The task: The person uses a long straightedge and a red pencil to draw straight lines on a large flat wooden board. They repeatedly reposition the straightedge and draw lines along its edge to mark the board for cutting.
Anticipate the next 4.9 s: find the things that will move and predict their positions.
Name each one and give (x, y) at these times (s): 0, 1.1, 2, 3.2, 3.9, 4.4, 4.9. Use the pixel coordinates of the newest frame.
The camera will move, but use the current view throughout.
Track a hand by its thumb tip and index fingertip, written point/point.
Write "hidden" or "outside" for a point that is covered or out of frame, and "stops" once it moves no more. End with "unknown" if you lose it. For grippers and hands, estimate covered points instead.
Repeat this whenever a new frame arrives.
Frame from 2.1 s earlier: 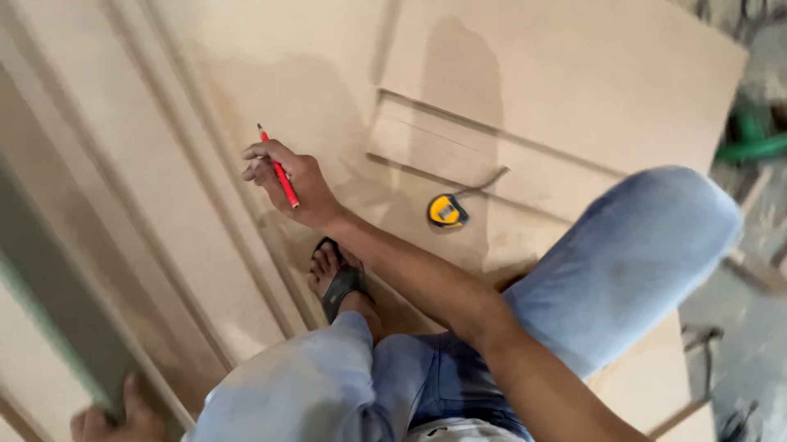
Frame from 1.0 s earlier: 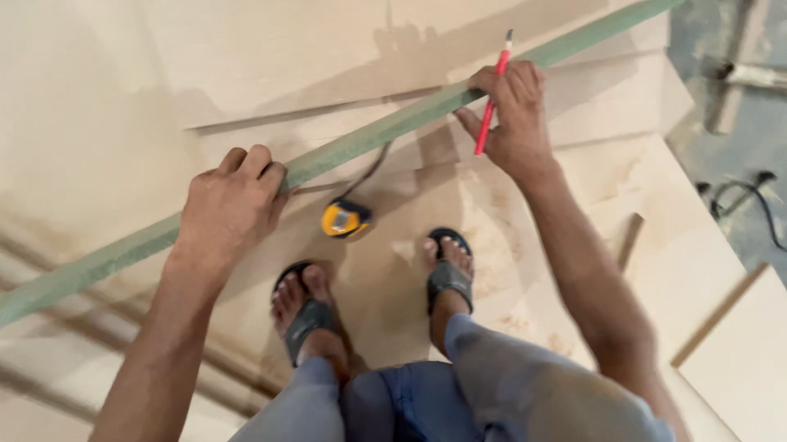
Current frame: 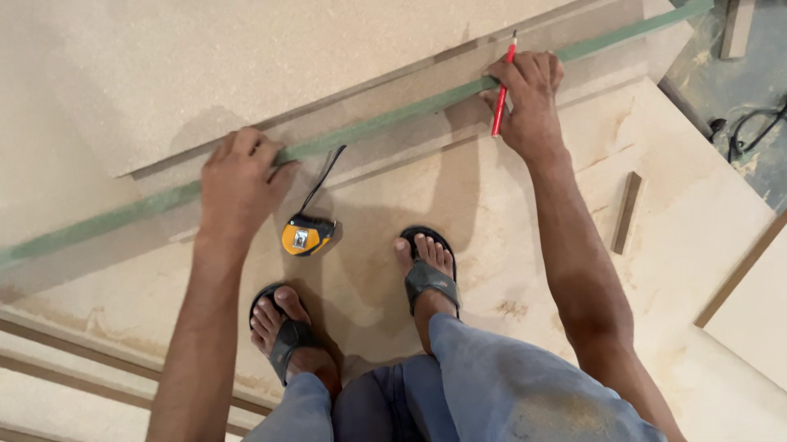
long green straightedge: (363, 126) (293, 134) (268, 144) (276, 148) (278, 149) (296, 141) (365, 124)
red pencil: (504, 85) (441, 92) (355, 116) (364, 124) (364, 124) (378, 110) (597, 85)
left hand: (295, 165)/(279, 156) (276, 208)/(255, 181) (228, 216)/(186, 193) (228, 216)/(191, 189) (228, 217)/(194, 190) (229, 220)/(194, 191) (242, 186)/(194, 155)
right hand: (483, 99)/(491, 75) (415, 119)/(417, 80) (341, 135)/(335, 110) (348, 138)/(344, 123) (347, 139)/(343, 124) (355, 134)/(353, 98) (580, 48)/(624, 63)

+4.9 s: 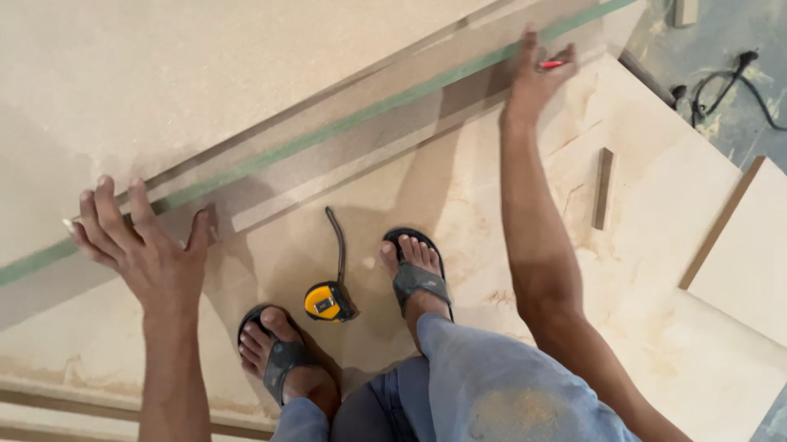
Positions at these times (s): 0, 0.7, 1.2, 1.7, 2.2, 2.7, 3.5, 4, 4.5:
long green straightedge: (322, 133) (324, 134) (323, 131) (322, 132) (323, 132) (323, 130) (322, 130) (307, 134) (251, 158)
red pencil: (553, 64) (536, 49) (533, 43) (533, 45) (532, 44) (532, 45) (530, 47) (544, 56) (190, 176)
left hand: (201, 214)/(141, 190) (193, 206)/(175, 210) (194, 206)/(175, 207) (194, 205)/(173, 200) (195, 203)/(173, 198) (195, 205)/(174, 199) (196, 202)/(173, 198) (200, 202)/(153, 181) (217, 252)/(166, 230)
right hand: (531, 29)/(576, 39) (507, 33)/(546, 34) (507, 29)/(545, 29) (508, 28)/(546, 28) (508, 29)/(549, 28) (509, 23)/(547, 26) (508, 26)/(546, 27) (500, 31)/(563, 26) (192, 191)/(160, 184)

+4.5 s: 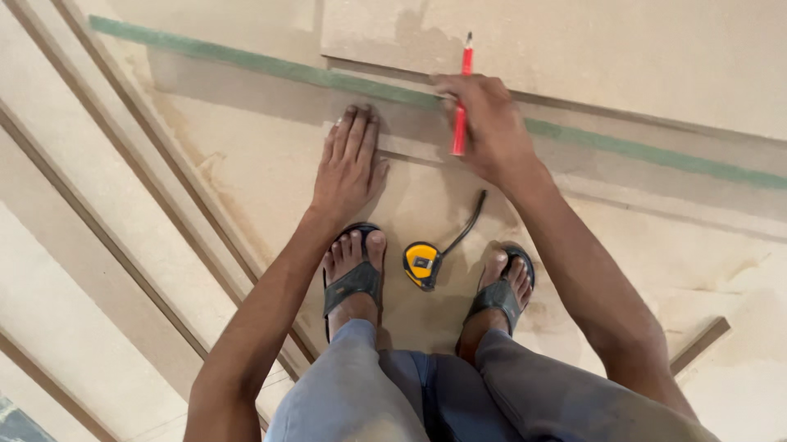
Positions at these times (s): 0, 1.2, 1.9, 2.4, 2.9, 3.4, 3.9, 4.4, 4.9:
long green straightedge: (473, 113) (488, 115) (486, 115) (483, 114) (476, 125) (473, 127) stops
red pencil: (464, 95) (416, 79) (413, 84) (429, 79) (419, 75) (408, 71) stops
right hand: (449, 106)/(442, 84) (405, 105)/(404, 78) (413, 105)/(402, 79) (413, 112)/(413, 74) (406, 119)/(405, 78) (397, 101)/(396, 71) (393, 98)/(388, 63) (394, 96)/(392, 70) (401, 105)/(397, 72)

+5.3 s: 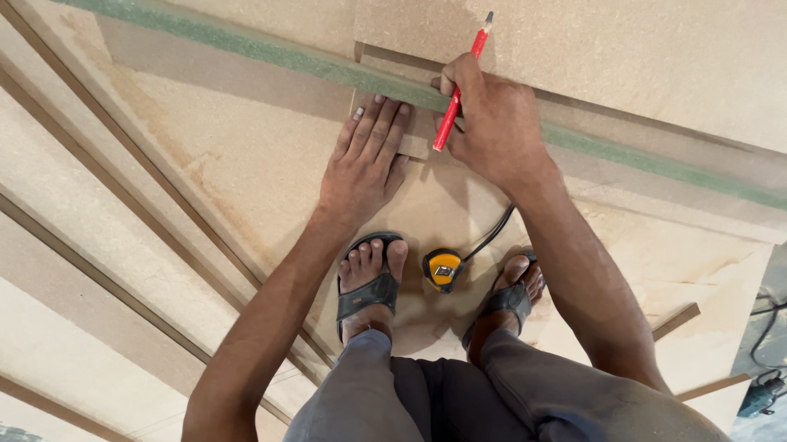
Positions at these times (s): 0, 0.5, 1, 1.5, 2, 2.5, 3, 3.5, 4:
long green straightedge: (504, 122) (506, 117) (506, 117) (555, 123) (564, 142) (564, 136) stops
red pencil: (464, 82) (548, 106) outside (755, 260) (750, 247) stops
left hand: (404, 156)/(401, 107) (402, 157)/(398, 110) (523, 190)/(581, 175) (768, 208)/(782, 175) (756, 219)/(777, 196) (754, 211)/(769, 198) (748, 210)/(765, 195) (743, 206)/(760, 194) (747, 205)/(782, 186)
right hand: (447, 118)/(453, 81) (483, 129)/(524, 101) outside (763, 248)/(771, 241) (739, 231)/(766, 235) stops

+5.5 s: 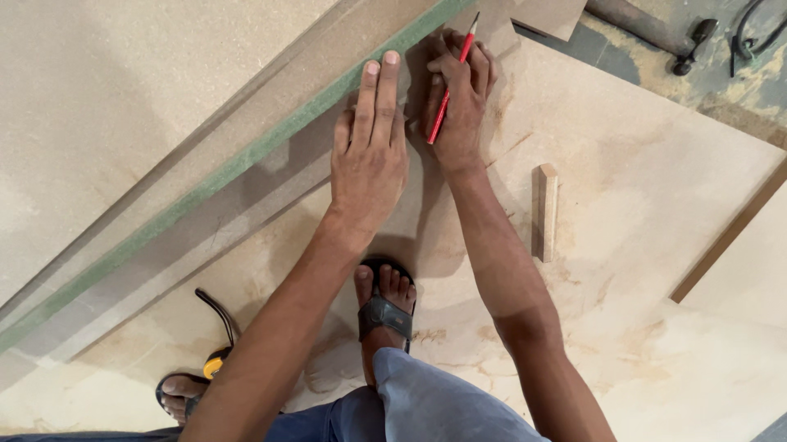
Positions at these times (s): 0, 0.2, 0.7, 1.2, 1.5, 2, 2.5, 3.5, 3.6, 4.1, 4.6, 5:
long green straightedge: (289, 128) (289, 129) (290, 126) (294, 126) (293, 125) (290, 127) (288, 128) (298, 130) (293, 131) (303, 124) (305, 121) (313, 110)
red pencil: (454, 79) (450, 81) (448, 81) (448, 81) (447, 81) (448, 79) (500, 77) outside outside outside outside outside
left hand: (397, 118)/(389, 105) (397, 119)/(390, 107) (397, 118)/(394, 107) (393, 116)/(391, 108) (393, 115)/(391, 108) (398, 114)/(391, 102) (395, 111)/(391, 102) (407, 127)/(402, 103) (404, 128)/(397, 97) (405, 116)/(400, 94) (427, 130)/(420, 91) (508, 91)/(505, 30)
right hand: (441, 78)/(434, 63) (436, 81)/(431, 63) (427, 84)/(432, 64) (424, 83)/(431, 63) (423, 84)/(431, 63) (423, 82)/(431, 63) (485, 82)/(499, 26) outside outside outside outside outside

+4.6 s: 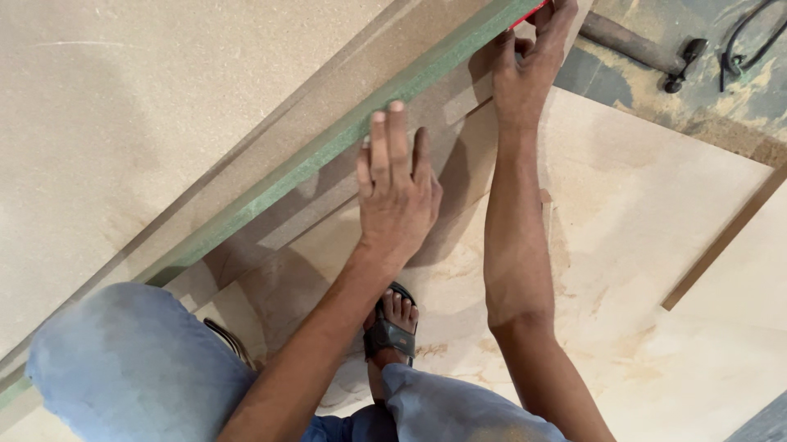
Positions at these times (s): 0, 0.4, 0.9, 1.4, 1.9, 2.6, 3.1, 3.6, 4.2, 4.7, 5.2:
left hand: (425, 168)/(418, 131) (504, 131)/(500, 78) (485, 118)/(475, 104) (476, 123)/(473, 121) (473, 132)/(476, 115) (492, 109)/(483, 93) (395, 117)/(375, 77) (368, 100)/(363, 88) stops
right hand: (509, 30)/outside (504, 20)/outside (509, 24)/outside (524, 21)/outside (514, 22)/outside (513, 20)/outside (515, 17)/outside (517, 23)/outside (516, 22)/(545, 2) (513, 19)/outside (511, 16)/outside

